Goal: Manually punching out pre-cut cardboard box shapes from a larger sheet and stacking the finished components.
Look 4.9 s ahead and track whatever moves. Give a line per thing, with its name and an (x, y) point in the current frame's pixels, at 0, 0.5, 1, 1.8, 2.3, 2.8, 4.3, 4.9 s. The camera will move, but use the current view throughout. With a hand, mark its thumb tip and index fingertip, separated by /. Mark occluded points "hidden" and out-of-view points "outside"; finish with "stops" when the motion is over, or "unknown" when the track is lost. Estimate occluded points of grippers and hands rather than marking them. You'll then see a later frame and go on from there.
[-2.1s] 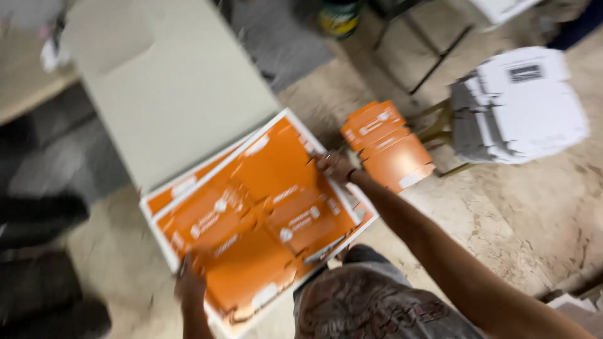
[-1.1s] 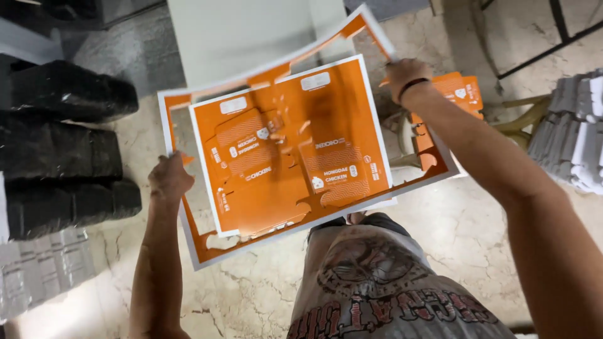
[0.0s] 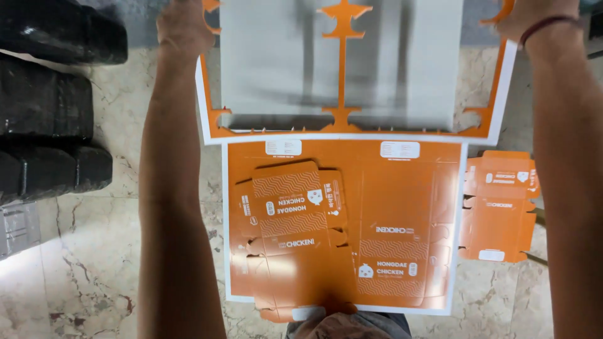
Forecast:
orange cardboard offcut frame: (344, 33) (340, 70) (338, 72) (347, 37) stops
orange flat box blanks: (300, 240) (300, 240) (300, 240) (300, 240) (300, 250) (310, 242) (364, 281) (524, 285)
left hand: (206, 39)/(203, 10) (229, 45)/(227, 46) (213, 39)/(204, 39) (244, 244)/(222, 234) (250, 247)/(236, 240) (291, 218)/(268, 185) (303, 228)/(310, 196) (520, 237)/(534, 220)

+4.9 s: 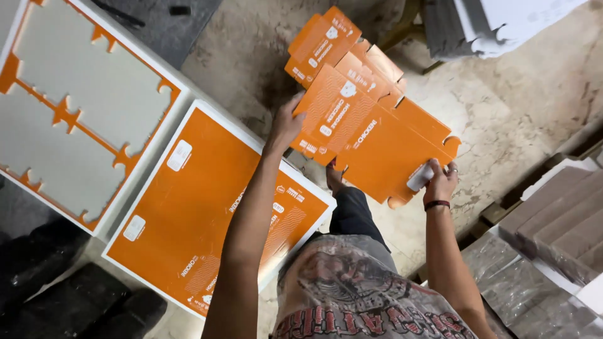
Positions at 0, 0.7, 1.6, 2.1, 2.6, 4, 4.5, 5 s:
orange flat box blanks: (369, 135) (346, 74) (344, 73) (341, 77) (339, 88) stops
left hand: (307, 119)/(305, 96) (303, 58)/(287, 40) (299, 75)/(283, 92) (337, 104)/(323, 108) (304, 175)/(300, 162) (210, 317)/(195, 315) (201, 321)/(196, 315) (202, 319)/(194, 314)
right hand: (431, 157)/(443, 156) (393, 116)/(402, 121) (376, 57)/(387, 50) (369, 59)/(378, 62) (366, 166)/(370, 155) (307, 187)/(326, 172) (311, 190)/(317, 179) (305, 192)/(315, 176)

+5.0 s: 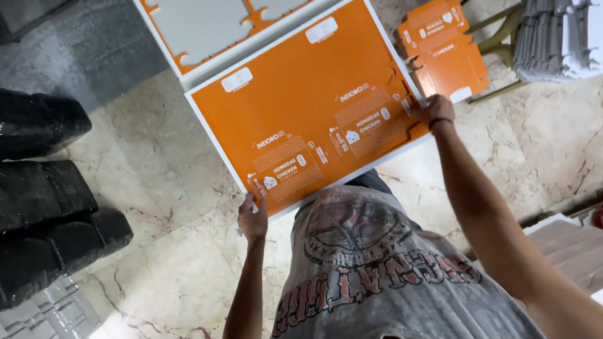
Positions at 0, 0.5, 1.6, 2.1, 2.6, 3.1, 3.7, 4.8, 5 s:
orange pre-cut cardboard sheets: (306, 105) (312, 108) (311, 159) (301, 142) (295, 110) (316, 139) (318, 137) (321, 141) (316, 138)
left hand: (263, 198)/(251, 194) (256, 199)/(243, 194) (257, 236)/(261, 231) (97, 254)/(151, 213) (31, 186)/(126, 160) (247, 236)/(233, 220) (369, 174)/(348, 146) (381, 146)/(402, 108) (398, 146)/(400, 109)
right hand: (411, 112)/(424, 102) (415, 117)/(409, 119) (416, 169)/(420, 173) (532, 93)/(507, 100) outside/(507, 8) (448, 148)/(450, 132) (422, 162)/(411, 166) (426, 163)/(425, 166) (441, 140)/(435, 151)

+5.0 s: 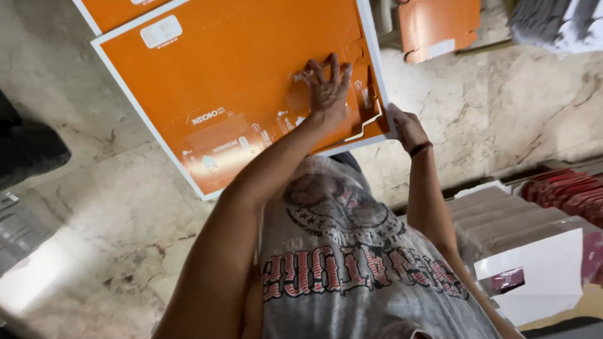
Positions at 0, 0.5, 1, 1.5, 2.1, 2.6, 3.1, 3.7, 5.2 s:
orange pre-cut cardboard sheets: (250, 80) (245, 85) (255, 78) (252, 64) (257, 76) (259, 84) (264, 103) (264, 97) (269, 99)
left hand: (340, 106)/(351, 60) (333, 67)/(348, 16) (355, 50)/(321, 0) (338, 54)/outside (337, 69)/(325, 24) (269, 151)/(261, 117) (297, 120)/(300, 69) (273, 132)/(261, 84) (255, 137)/(262, 108)
right hand: (387, 107)/(381, 117) (354, 85)/(360, 95) (371, 39)/(362, 71) (387, 24)/(373, 72) (408, 64)/(402, 71) (345, 142)/(342, 148) (294, 154)/(295, 155) (289, 161)/(285, 162) (261, 158)/(262, 161)

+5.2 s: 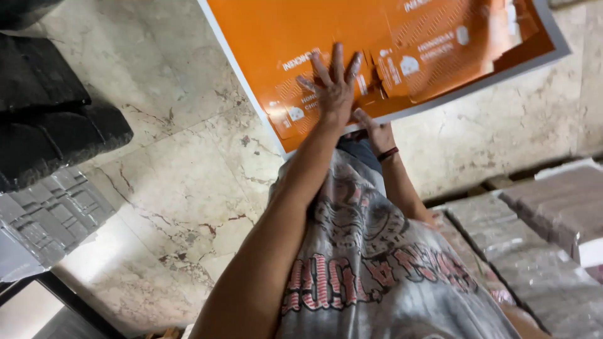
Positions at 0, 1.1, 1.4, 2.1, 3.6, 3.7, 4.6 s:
orange pre-cut cardboard sheets: (372, 42) (374, 34) (371, 38) (371, 40) (375, 29) (375, 30) (353, 31)
left hand: (344, 94)/(361, 56) (355, 88)/(361, 18) (326, 102)/(320, 49) (309, 116)/(305, 61) (272, 102)/(294, 115) (261, 111)/(285, 119) (280, 99)/(274, 105)
right hand: (358, 112)/(356, 117) (378, 101)/(373, 94) (390, 109)/(383, 112) (303, 147)/(302, 148) (299, 117)/(308, 120) (292, 117)/(296, 118) (259, 86)/(289, 95)

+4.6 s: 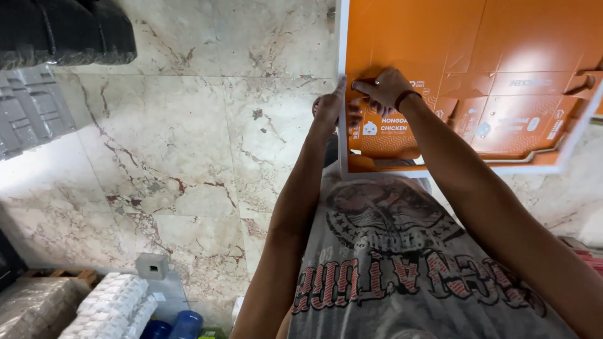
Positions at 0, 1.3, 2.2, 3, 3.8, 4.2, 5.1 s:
orange pre-cut cardboard sheets: (462, 75) (466, 75) (464, 70) (479, 68) (460, 62) (467, 61) (468, 75)
left hand: (351, 100)/(340, 103) (349, 136)/(347, 130) (447, 77)/(425, 30) (430, 77)/(409, 26) (468, 93)/(450, 98) (471, 86)/(441, 103) (504, 87)/(504, 122)
right hand: (351, 85)/(373, 104) (449, 130)/(468, 135) (451, 99)/(439, 117) (513, 85)/(491, 102) (452, 123)/(446, 124) (484, 86)/(485, 107) (464, 97)/(467, 95)

